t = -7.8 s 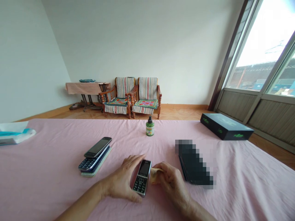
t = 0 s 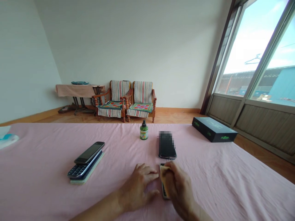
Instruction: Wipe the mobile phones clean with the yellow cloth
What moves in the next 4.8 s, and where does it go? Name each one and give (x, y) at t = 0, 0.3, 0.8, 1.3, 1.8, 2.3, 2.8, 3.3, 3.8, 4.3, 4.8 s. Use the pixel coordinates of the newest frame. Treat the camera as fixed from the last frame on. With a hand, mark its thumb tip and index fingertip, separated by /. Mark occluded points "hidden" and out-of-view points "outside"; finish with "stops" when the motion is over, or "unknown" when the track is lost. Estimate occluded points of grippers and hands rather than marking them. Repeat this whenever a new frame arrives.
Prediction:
yellow cloth: (165, 177) (185, 161) (174, 168) (143, 199) (144, 199) (152, 184) (134, 157) (132, 182) (133, 186) (131, 182) (128, 176)
silver keypad phone: (164, 181) (170, 179) stops
small dark touchscreen phone: (89, 153) (89, 153) (89, 153) (94, 150) (130, 166) (135, 178) (133, 174) (128, 177) (129, 176) (128, 176) (126, 179)
left hand: (162, 195)/(162, 181) (174, 205)/(169, 178) (142, 159)/(138, 153) (100, 150)/(93, 153) (131, 169)/(132, 154) (135, 199)/(134, 158) (132, 197)/(131, 155) (127, 203)/(129, 149) (126, 207)/(128, 150) (127, 204)/(130, 151) (127, 205)/(130, 151)
right hand: (169, 170)/(165, 176) (188, 153)/(184, 156) (177, 163)/(173, 168) (152, 199)/(149, 206) (151, 197)/(149, 204) (153, 175)/(152, 184) (137, 159)/(134, 162) (138, 183)/(130, 188) (141, 195)/(129, 197) (132, 183)/(130, 191) (130, 176)/(126, 182)

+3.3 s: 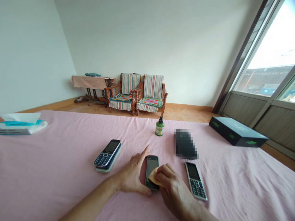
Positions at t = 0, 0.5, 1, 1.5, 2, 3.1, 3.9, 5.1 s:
yellow cloth: (154, 176) (154, 180) (153, 176) (149, 170) (148, 162) (150, 159) (150, 173) (151, 171)
right hand: (160, 178)/(152, 183) (162, 190)/(152, 190) (154, 178)/(152, 185) (151, 170)/(147, 175) (151, 165)/(146, 167) (154, 159)/(148, 160) (154, 171)/(148, 179) (156, 172)/(150, 178)

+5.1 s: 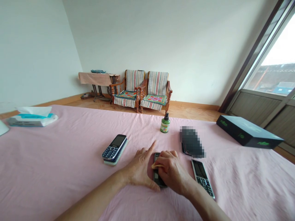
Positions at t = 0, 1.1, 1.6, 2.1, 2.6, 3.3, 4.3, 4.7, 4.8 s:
yellow cloth: (157, 166) (161, 181) (170, 184) (165, 185) (175, 185) (175, 185) (177, 185) (173, 172) (173, 172)
left hand: (159, 193)/(156, 141) (160, 195)/(163, 155) stops
right hand: (162, 167)/(156, 172) (165, 182)/(158, 193) (175, 185)/(171, 195) (170, 186)/(169, 197) (176, 185)/(170, 195) (173, 183)/(170, 194) (175, 174)/(172, 184) (172, 160)/(165, 166) (171, 158)/(166, 164)

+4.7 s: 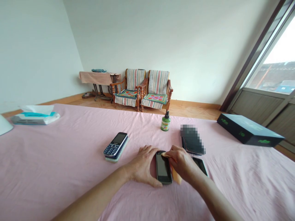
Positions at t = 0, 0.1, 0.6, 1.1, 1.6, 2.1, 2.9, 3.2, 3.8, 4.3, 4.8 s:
yellow cloth: (173, 169) (173, 168) (175, 178) (175, 169) (173, 175) (177, 168) (163, 155) (158, 154) (169, 176) (164, 155) (162, 177)
left hand: (161, 188)/(164, 153) (161, 188)/(164, 153) (161, 190)/(163, 153) (161, 189)/(163, 153) (160, 190)/(163, 153) (162, 191)/(161, 148) (161, 191)/(158, 141) (161, 190)/(159, 142) (160, 190)/(163, 153) stops
right hand: (172, 157)/(166, 162) (171, 155)/(166, 161) (174, 171)/(169, 178) (169, 156)/(166, 162) (176, 175)/(170, 181) (171, 153)/(169, 157) (167, 155)/(163, 159) (164, 156)/(157, 159) (175, 178)/(165, 184) (167, 156)/(158, 157) (172, 180)/(156, 186)

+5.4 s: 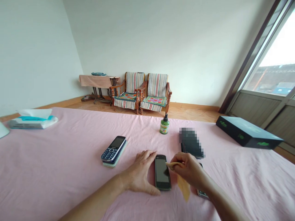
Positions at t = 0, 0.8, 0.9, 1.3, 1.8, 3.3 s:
yellow cloth: (182, 181) (176, 175) (175, 175) (176, 166) (172, 165) (163, 160)
small dark touchscreen phone: (162, 173) (161, 168) (160, 167) (161, 165) (162, 166) (159, 163)
left hand: (160, 200)/(160, 154) (162, 187)/(167, 162) (161, 183)/(166, 160) (157, 176)/(161, 175) (161, 180)/(161, 180) (158, 173)/(162, 172)
right hand: (173, 166)/(172, 171) (166, 159)/(168, 163) (168, 158)/(168, 162) (173, 153)/(171, 155) (170, 155)/(164, 153) (166, 163)/(157, 164)

